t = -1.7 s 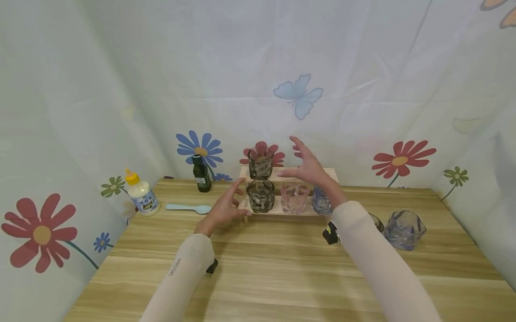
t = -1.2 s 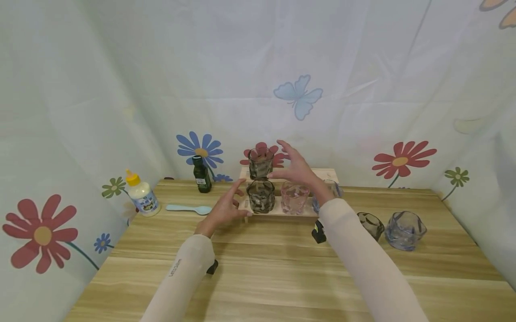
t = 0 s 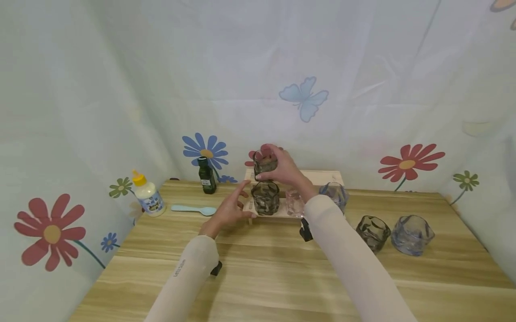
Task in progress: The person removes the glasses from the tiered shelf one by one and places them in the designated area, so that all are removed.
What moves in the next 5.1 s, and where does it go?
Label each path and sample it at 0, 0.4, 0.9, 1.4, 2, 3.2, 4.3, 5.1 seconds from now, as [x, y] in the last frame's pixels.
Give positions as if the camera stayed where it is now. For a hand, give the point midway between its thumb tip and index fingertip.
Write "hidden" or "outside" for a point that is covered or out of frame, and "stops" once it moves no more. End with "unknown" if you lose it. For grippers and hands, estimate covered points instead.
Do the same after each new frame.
smoky gray faceted glass: [265, 165] [265, 165] [265, 166] [264, 166] [265, 166] [268, 165] [281, 163] [306, 164]
right hand: [255, 161] [253, 161] [252, 161] [252, 161] [253, 161] [256, 160] [270, 158] [294, 159]

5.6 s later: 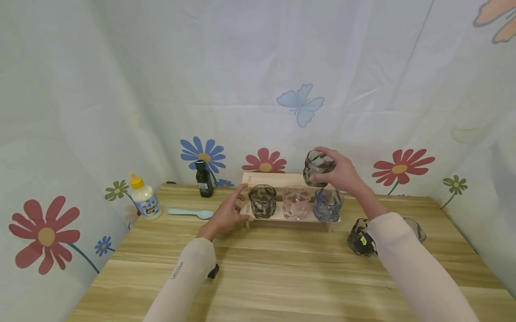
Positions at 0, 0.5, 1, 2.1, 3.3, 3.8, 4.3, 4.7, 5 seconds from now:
smoky gray faceted glass: [318, 168] [337, 172] [351, 175] [399, 184] [439, 211] [443, 220] [446, 227] [444, 233] [441, 234]
right hand: [307, 163] [323, 167] [337, 169] [385, 174] [429, 199] [436, 209] [435, 214] [435, 221] [432, 223]

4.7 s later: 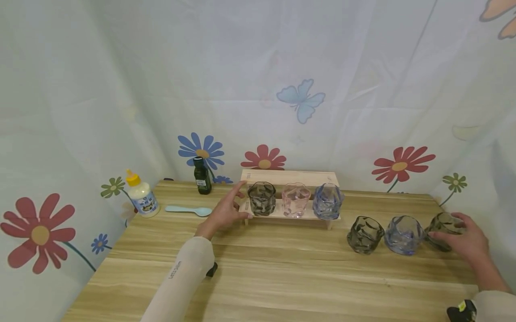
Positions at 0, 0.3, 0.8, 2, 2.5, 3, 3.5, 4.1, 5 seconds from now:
right hand: [435, 219] [431, 221] [429, 222] [401, 193] [372, 189] [351, 191] [335, 193] [322, 195] [317, 195]

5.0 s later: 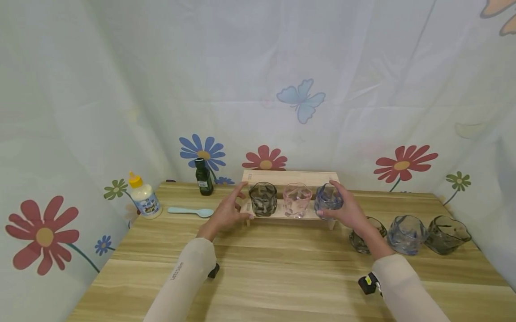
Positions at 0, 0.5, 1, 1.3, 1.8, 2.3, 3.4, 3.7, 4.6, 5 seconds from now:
blue faceted glass: [329, 201] [329, 201] [329, 201] [329, 202] [330, 203] [330, 204] [336, 207] [339, 211] [353, 238] [363, 247]
right hand: [318, 195] [318, 194] [318, 195] [318, 195] [318, 197] [318, 197] [325, 200] [325, 205] [337, 231] [346, 239]

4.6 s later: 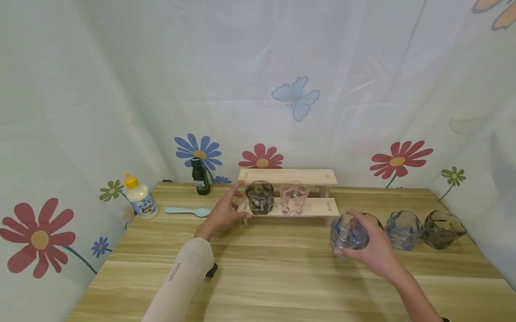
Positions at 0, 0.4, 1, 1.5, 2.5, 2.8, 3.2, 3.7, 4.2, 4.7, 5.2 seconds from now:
blue faceted glass: [349, 235] [361, 244] [370, 256] [370, 255] [366, 258] [367, 258] stops
right hand: [333, 228] [343, 236] [350, 247] [353, 252] [355, 255] [355, 255] [356, 254] [359, 248] [354, 228] [331, 209] [310, 199]

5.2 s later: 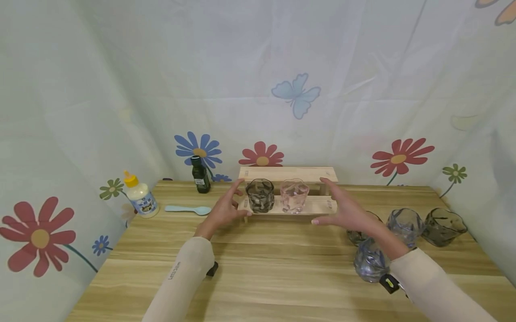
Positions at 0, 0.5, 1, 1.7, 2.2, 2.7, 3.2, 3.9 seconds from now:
right hand: [310, 198] [296, 194] [289, 194] [282, 191] stops

